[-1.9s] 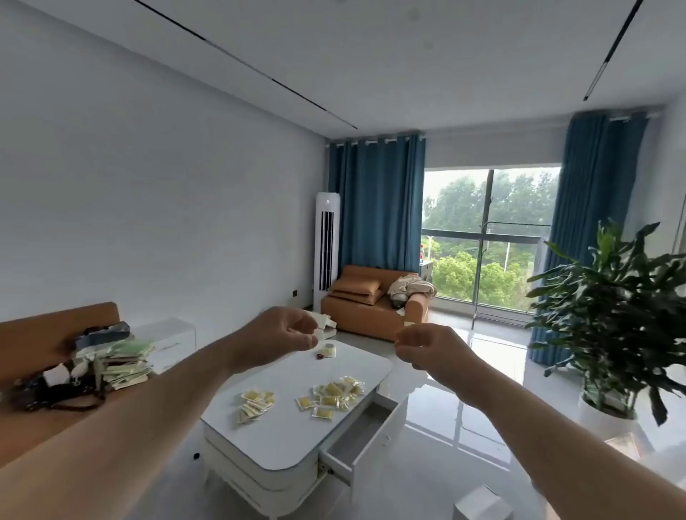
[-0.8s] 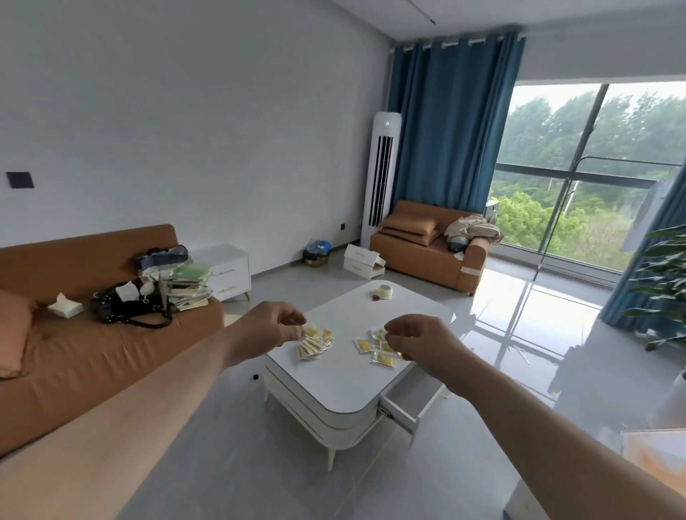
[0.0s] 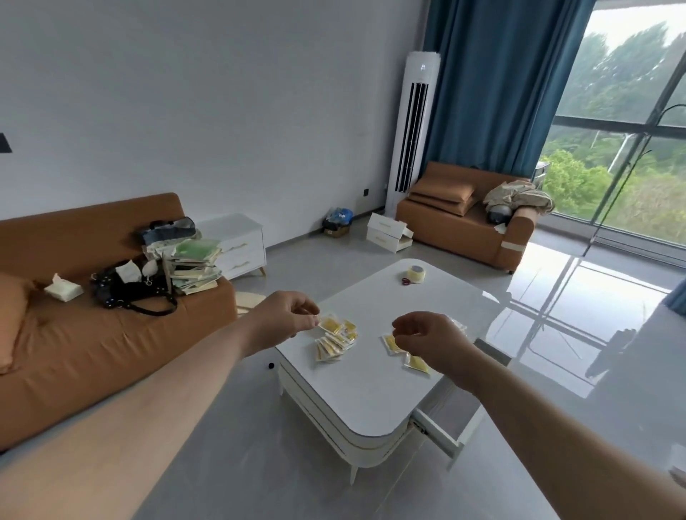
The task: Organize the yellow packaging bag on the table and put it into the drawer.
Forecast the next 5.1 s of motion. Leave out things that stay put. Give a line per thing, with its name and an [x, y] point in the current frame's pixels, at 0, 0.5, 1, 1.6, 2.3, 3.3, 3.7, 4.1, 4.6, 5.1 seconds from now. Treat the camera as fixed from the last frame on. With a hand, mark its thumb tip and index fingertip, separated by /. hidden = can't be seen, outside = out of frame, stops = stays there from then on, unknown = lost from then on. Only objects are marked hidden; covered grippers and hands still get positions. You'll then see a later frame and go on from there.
bunch of yellow packets: [330, 325] [330, 325] [330, 325] [330, 325] [330, 325] [334, 327] [334, 326] [327, 320] [309, 316] [310, 314]
left hand: [318, 317]/[320, 311] [316, 277]/[316, 273] [296, 251]/[299, 250] [302, 260]/[304, 258] [322, 270]/[323, 269] [333, 327]/[338, 321] [333, 327]/[339, 319] [325, 320]/[322, 316] [309, 317]/[309, 311] [310, 315]/[311, 308]
right hand: [395, 340]/[392, 325] [378, 285]/[374, 277] [346, 263]/[345, 258] [348, 268]/[349, 264] [354, 283]/[353, 282] [346, 329]/[348, 327] [347, 327]/[349, 326] [342, 321]/[343, 320] [328, 320]/[333, 314] [338, 319]/[338, 317]

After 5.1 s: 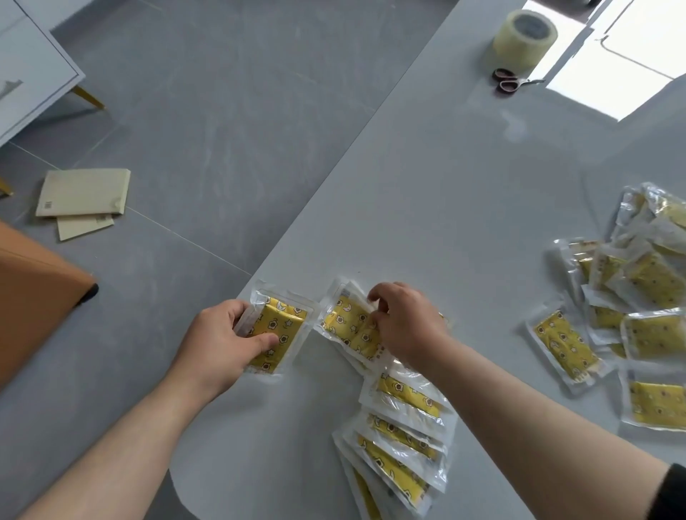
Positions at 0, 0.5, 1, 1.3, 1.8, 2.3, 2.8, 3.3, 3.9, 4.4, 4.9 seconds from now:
bunch of yellow packets: [274, 333] [268, 336] [346, 333] [371, 335] [358, 338] [315, 357] [316, 342] [335, 233] hidden hidden hidden
bunch of yellow packets: [355, 325] [356, 318] [467, 311] [482, 336] [454, 322] [408, 324] [406, 326] [496, 252] hidden hidden hidden
left hand: [278, 338]/[271, 317] [272, 341]/[267, 319] [336, 338]/[337, 330] [367, 335]/[383, 311] [358, 345]/[357, 311] [315, 360]/[318, 311] [321, 354]/[312, 326] [331, 247]/[337, 229] unknown
right hand: [377, 308]/[369, 291] [347, 322]/[366, 298] [459, 315]/[483, 307] [475, 334]/[498, 320] [454, 332]/[461, 324] [412, 316]/[416, 302] [397, 319]/[409, 294] [488, 250]/[494, 243] unknown

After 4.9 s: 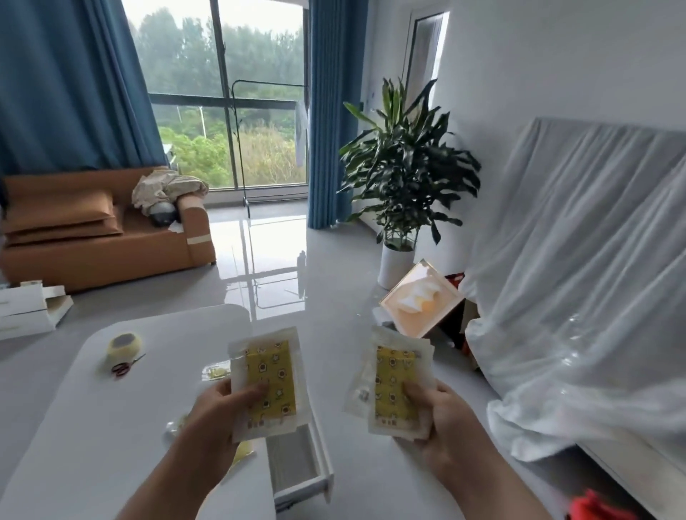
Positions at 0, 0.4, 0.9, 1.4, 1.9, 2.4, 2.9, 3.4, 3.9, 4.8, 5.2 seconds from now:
bunch of yellow packets: [269, 383] [316, 319] [344, 284] [348, 262] [297, 262] [262, 278] [252, 299] [247, 374] [235, 432] [288, 437] [278, 470]
bunch of yellow packets: [398, 386] [408, 316] [403, 267] [383, 250] [327, 241] [285, 248] [255, 269] [247, 340] [239, 399] [285, 407] [279, 438]
left hand: [267, 391]/[272, 382] [325, 325]/[316, 325] [350, 286]/[341, 284] [351, 259]/[344, 263] [297, 259]/[291, 263] [263, 276]/[256, 280] [252, 300]/[246, 300] [250, 372]/[242, 377] [238, 432]/[229, 435] [291, 432]/[284, 441] [277, 468]/[275, 488]
right hand: [402, 391]/[396, 377] [411, 318]/[405, 312] [407, 267]/[402, 263] [387, 248]/[381, 248] [330, 241]/[325, 243] [290, 247]/[282, 248] [261, 267]/[254, 271] [249, 338]/[244, 341] [240, 397]/[237, 398] [286, 402]/[285, 406] [282, 433]/[279, 435]

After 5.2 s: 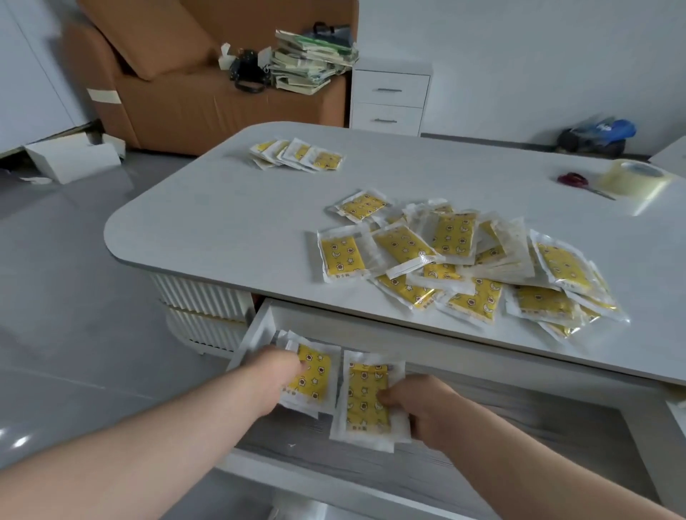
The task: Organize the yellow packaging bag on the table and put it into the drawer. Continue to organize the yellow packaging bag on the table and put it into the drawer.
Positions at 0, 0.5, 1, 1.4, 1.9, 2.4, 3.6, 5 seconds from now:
bunch of yellow packets: [308, 372] [297, 367] [297, 369] [299, 372] [299, 370] [299, 371] [297, 370] [292, 363]
bunch of yellow packets: [369, 399] [345, 382] [347, 383] [346, 383] [341, 382] [342, 382] [337, 380] [342, 376]
left hand: [306, 363]/[286, 357] [287, 359]/[270, 346] [297, 392]/[315, 341] [284, 410]/[318, 341] [301, 405]/[313, 346] [294, 408]/[312, 337] [287, 399]/[309, 333] [422, 365]/[427, 340]
right hand: [375, 409]/[377, 403] [352, 386]/[360, 383] [341, 424]/[355, 358] [345, 428]/[355, 362] [340, 400]/[353, 352] [362, 371]/[372, 353] [332, 404]/[340, 361] [445, 371]/[446, 354]

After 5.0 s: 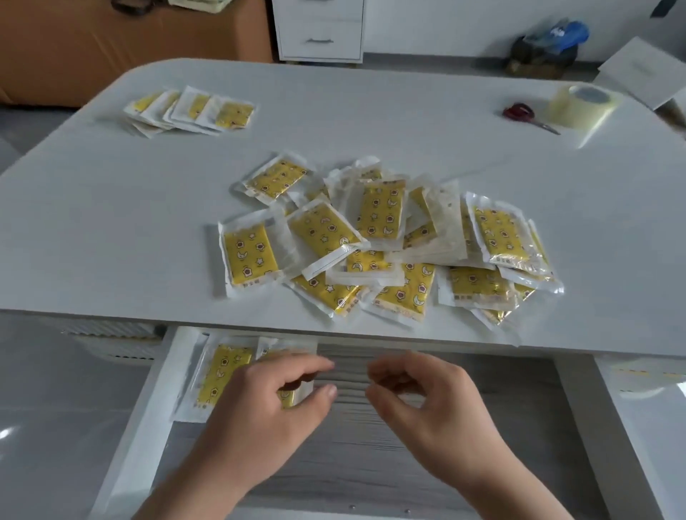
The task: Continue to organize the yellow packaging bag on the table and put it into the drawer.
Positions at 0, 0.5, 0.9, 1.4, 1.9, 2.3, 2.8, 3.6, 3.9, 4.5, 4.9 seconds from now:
left hand: [339, 395]/[342, 370] [254, 241]/[291, 216] unknown
right hand: [368, 393]/[365, 380] [429, 307]/[405, 246] unknown

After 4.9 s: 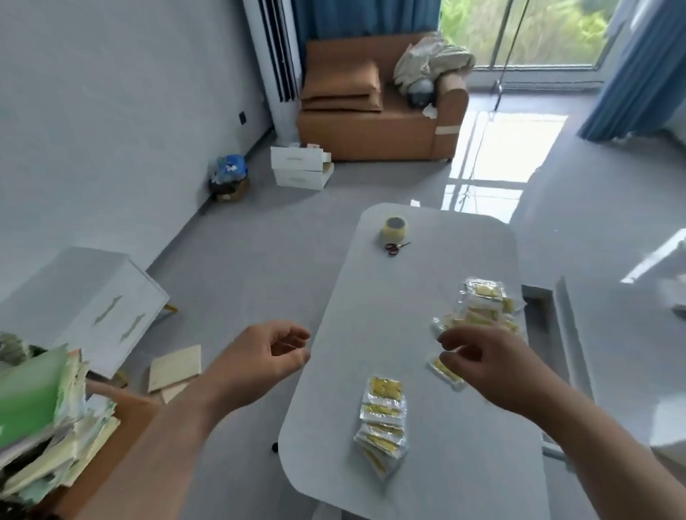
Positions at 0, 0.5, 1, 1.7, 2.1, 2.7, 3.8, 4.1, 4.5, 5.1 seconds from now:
bunch of yellow packets: [385, 388] [385, 388] [385, 388] [386, 380] [358, 365] [373, 396] [389, 419] [388, 417] [372, 399] [348, 390]
yellow packet in clear wrapper: [383, 411] [383, 411] [383, 411] [383, 411] [380, 404] [410, 388] [435, 412] [434, 411] [423, 420] [384, 429]
left hand: [308, 354]/[311, 340] [352, 356]/[357, 351] [382, 383]/[384, 376] [387, 388]/[383, 374] [360, 368]/[356, 362] [376, 400]/[372, 393] [387, 438]/[392, 408] [388, 438]/[388, 409] [375, 411]/[371, 394] [347, 396]/[347, 386]
right hand: [439, 356]/[434, 345] [404, 410]/[407, 401] [398, 414]/[398, 407] [405, 407]/[404, 399] [378, 409]/[383, 384] [410, 388]/[414, 385] [435, 411]/[438, 408] [434, 412]/[437, 408] [424, 421]/[423, 418] [382, 430]/[386, 405]

